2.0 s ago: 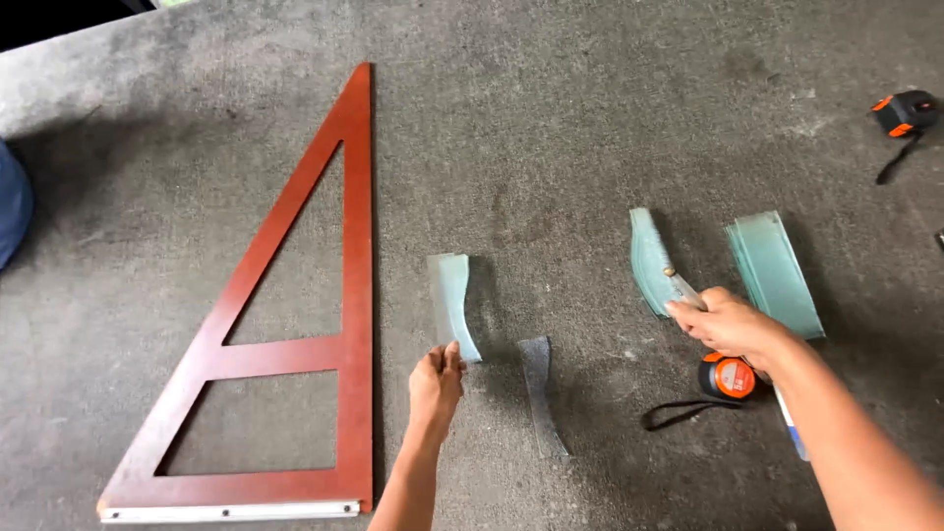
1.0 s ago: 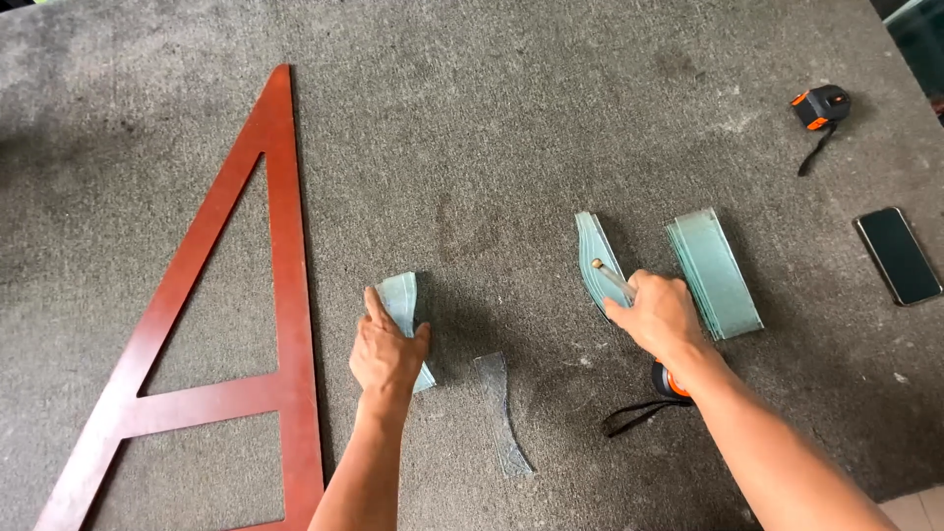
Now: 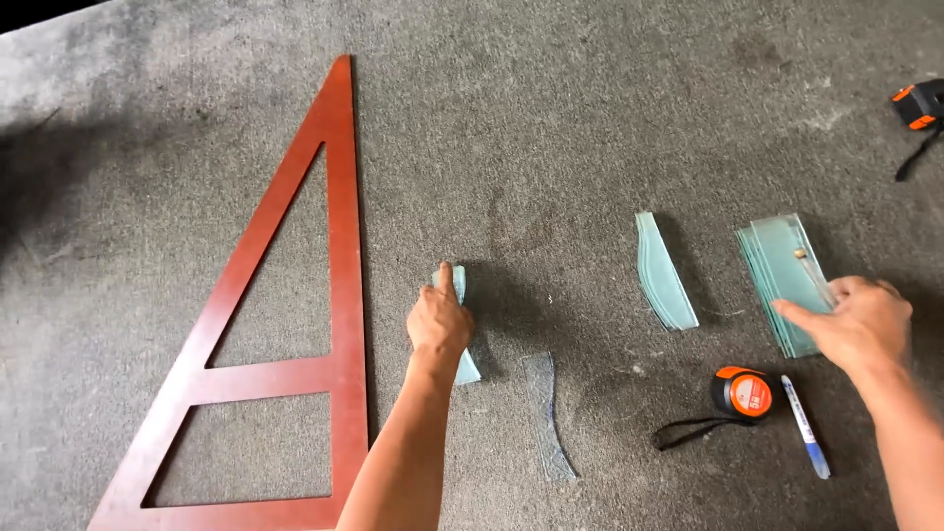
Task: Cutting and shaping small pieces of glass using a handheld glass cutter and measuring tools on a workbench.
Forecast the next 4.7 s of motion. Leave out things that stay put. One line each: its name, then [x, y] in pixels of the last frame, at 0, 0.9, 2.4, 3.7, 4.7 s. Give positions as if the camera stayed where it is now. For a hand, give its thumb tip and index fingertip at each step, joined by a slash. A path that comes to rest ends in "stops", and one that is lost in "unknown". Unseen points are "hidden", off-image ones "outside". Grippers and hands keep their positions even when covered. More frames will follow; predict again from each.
glass cutter with brass end: [816, 277] [591, 415] [637, 421] [638, 416] [643, 376]
rectangular glass piece: [794, 273] [580, 394] [574, 409] [572, 389] [572, 389]
left hand: [450, 308]/[442, 262] [551, 469]/[549, 419] [573, 458]/[559, 385] [571, 453]/[554, 379] [566, 441]/[558, 373]
right hand: [784, 304]/[838, 304] [580, 436]/[619, 416] [608, 442]/[615, 446] [607, 436]/[613, 439] [603, 354]/[605, 350]

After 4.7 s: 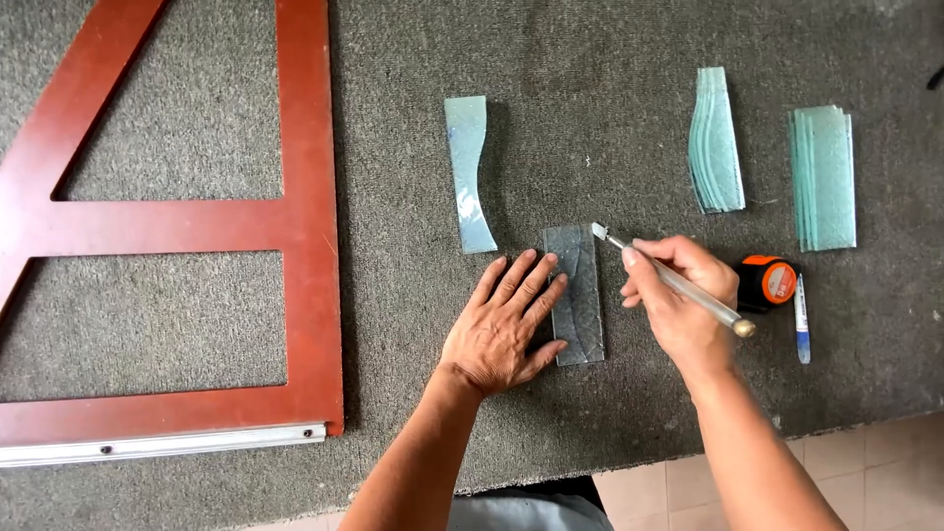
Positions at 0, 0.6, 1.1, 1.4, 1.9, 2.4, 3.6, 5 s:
glass cutter with brass end: [674, 280] [661, 276] [660, 273] [658, 275] [650, 278] [644, 282] [633, 336] [673, 413]
right hand: [631, 254]/[632, 250] [621, 247]/[626, 254] [622, 245]/[626, 252] [622, 248]/[626, 255] [619, 247]/[624, 262] [617, 253]/[619, 270] [604, 300]/[606, 321] [630, 382]/[648, 392]

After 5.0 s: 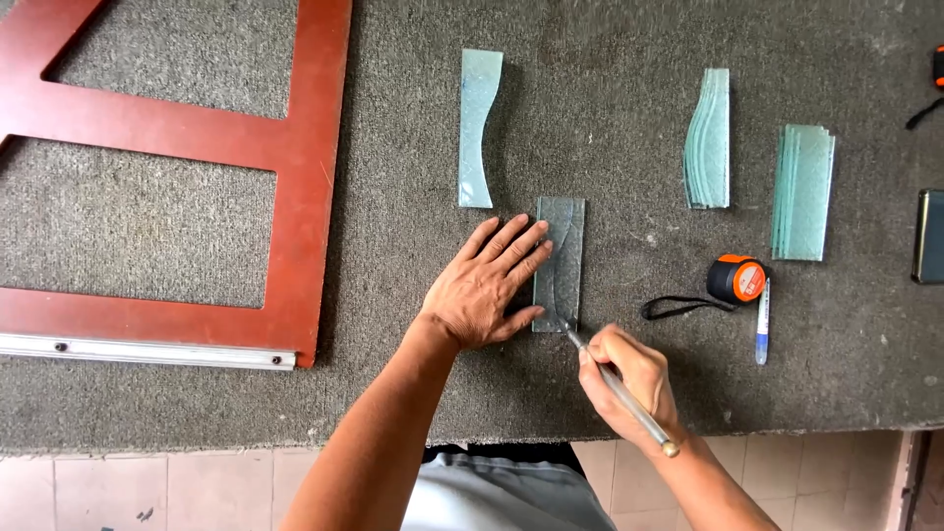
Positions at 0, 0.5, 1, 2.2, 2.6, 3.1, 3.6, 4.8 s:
glass cutter with brass end: [621, 391] [651, 345] [638, 371] [720, 387] [718, 236] [735, 231] [745, 204] [682, 189]
rectangular glass piece: [559, 264] [559, 264] [586, 295] hidden hidden hidden hidden hidden
concave curved glass piece: hidden hidden hidden [805, 305] [502, 205] [512, 176] [473, 167] [485, 161]
convex curved glass piece: hidden hidden hidden [710, 282] [723, 183] [717, 187] [706, 179] [728, 169]
left hand: [538, 310]/[546, 238] [556, 324]/[556, 256] [578, 351]/[544, 331] [658, 348]/[672, 411] [472, 262]/[469, 305] [471, 228]/[472, 270] [465, 213]/[407, 205] [462, 186]/[428, 184]
right hand: [585, 359]/[600, 369] [638, 351]/[628, 338] [598, 360]/[605, 363] [690, 373]/[691, 414] [700, 255]/[702, 283] [711, 240]/[722, 272] [708, 227]/[739, 242] [671, 208]/[693, 214]

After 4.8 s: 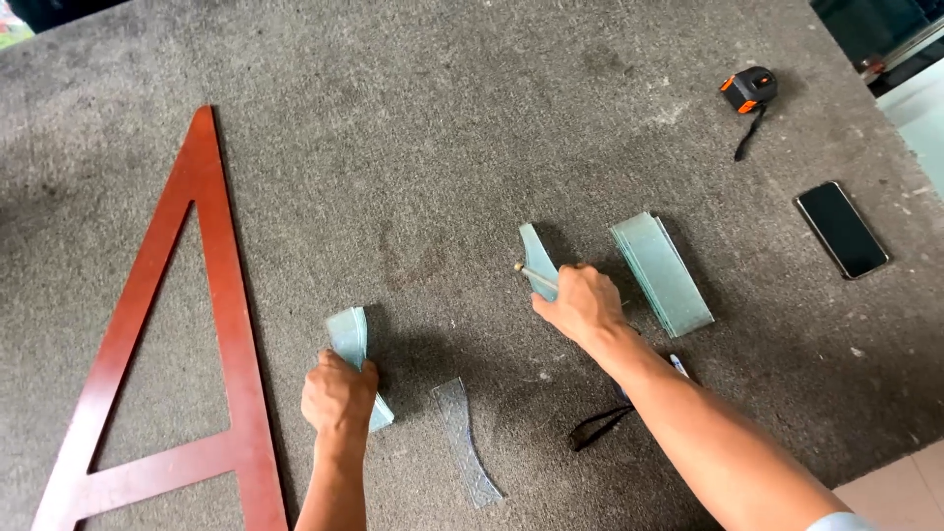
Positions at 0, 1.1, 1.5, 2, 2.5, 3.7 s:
glass cutter with brass end: [540, 280] [673, 249] [673, 294] [520, 486] [554, 432] outside
concave curved glass piece: [352, 354] [329, 395] stops
convex curved glass piece: [540, 264] [542, 300] stops
rectangular glass piece: [662, 273] [654, 258] [639, 318] outside [491, 481] [451, 461]
left hand: [364, 366]/[339, 378] [415, 461]/[380, 451] [446, 520]/[427, 504] [464, 501]/[468, 505] [444, 520]/[438, 517] outside
right hand: [536, 301]/[564, 292] [642, 285]/[681, 259] [627, 330]/[670, 313] [501, 526]/[509, 516] [526, 443]/[525, 447] outside

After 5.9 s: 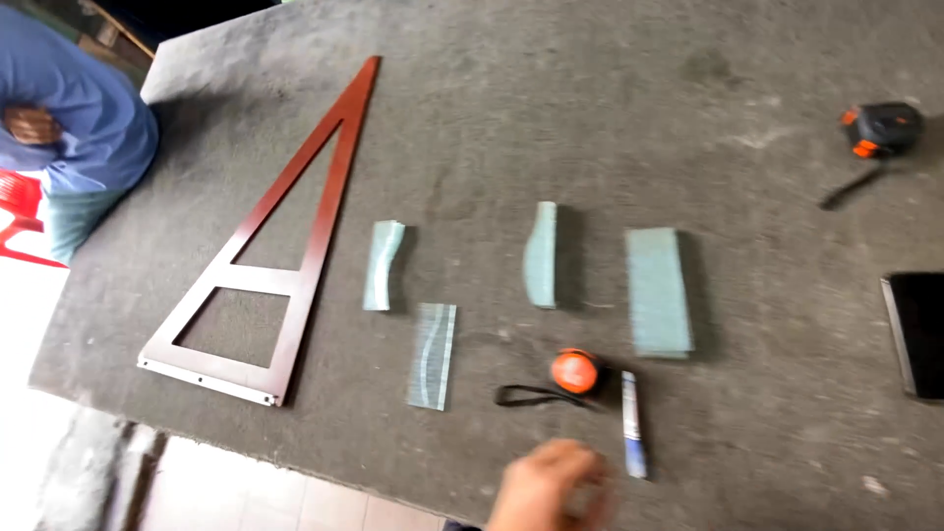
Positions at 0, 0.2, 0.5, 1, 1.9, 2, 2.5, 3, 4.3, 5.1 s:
glass cutter with brass end: hidden hidden [522, 334] [497, 331] [496, 328] [495, 326] [497, 326] [494, 323] [463, 304] [473, 307]
left hand: [597, 491]/[604, 478] [448, 416]/[445, 405] [427, 388]/[424, 338] [428, 383]/[430, 327] [435, 378]/[435, 324] [434, 378]/[434, 324] [436, 377]/[435, 323] [435, 373]/[433, 320] [424, 366]/[432, 312] [425, 366]/[431, 310]

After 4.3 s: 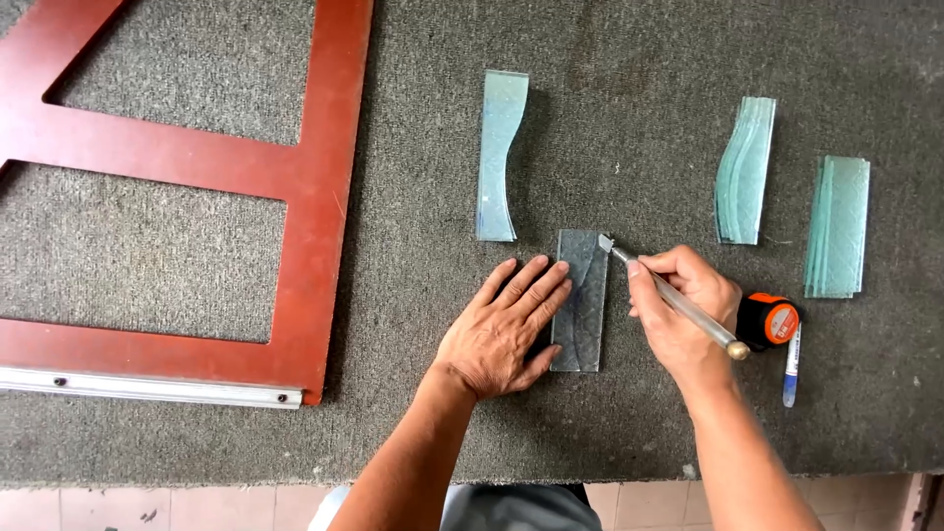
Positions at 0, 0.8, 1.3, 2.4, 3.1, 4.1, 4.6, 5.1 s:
glass cutter with brass end: [674, 298] [659, 290] [650, 294] [633, 340] [625, 367] [628, 413] [660, 442] [614, 326]
left hand: [552, 350]/[568, 277] [552, 350]/[568, 275] [553, 349]/[568, 276] [554, 349]/[569, 275] [554, 347]/[570, 273] [552, 343]/[563, 272] [560, 339]/[569, 268] [574, 343]/[562, 280]
right hand: [636, 266]/[638, 268] [630, 260]/[630, 267] [625, 260]/[625, 272] [609, 297]/[606, 316] [601, 322]/[598, 343] [597, 377]/[613, 392] [621, 407]/[633, 417] [592, 354]/[615, 331]

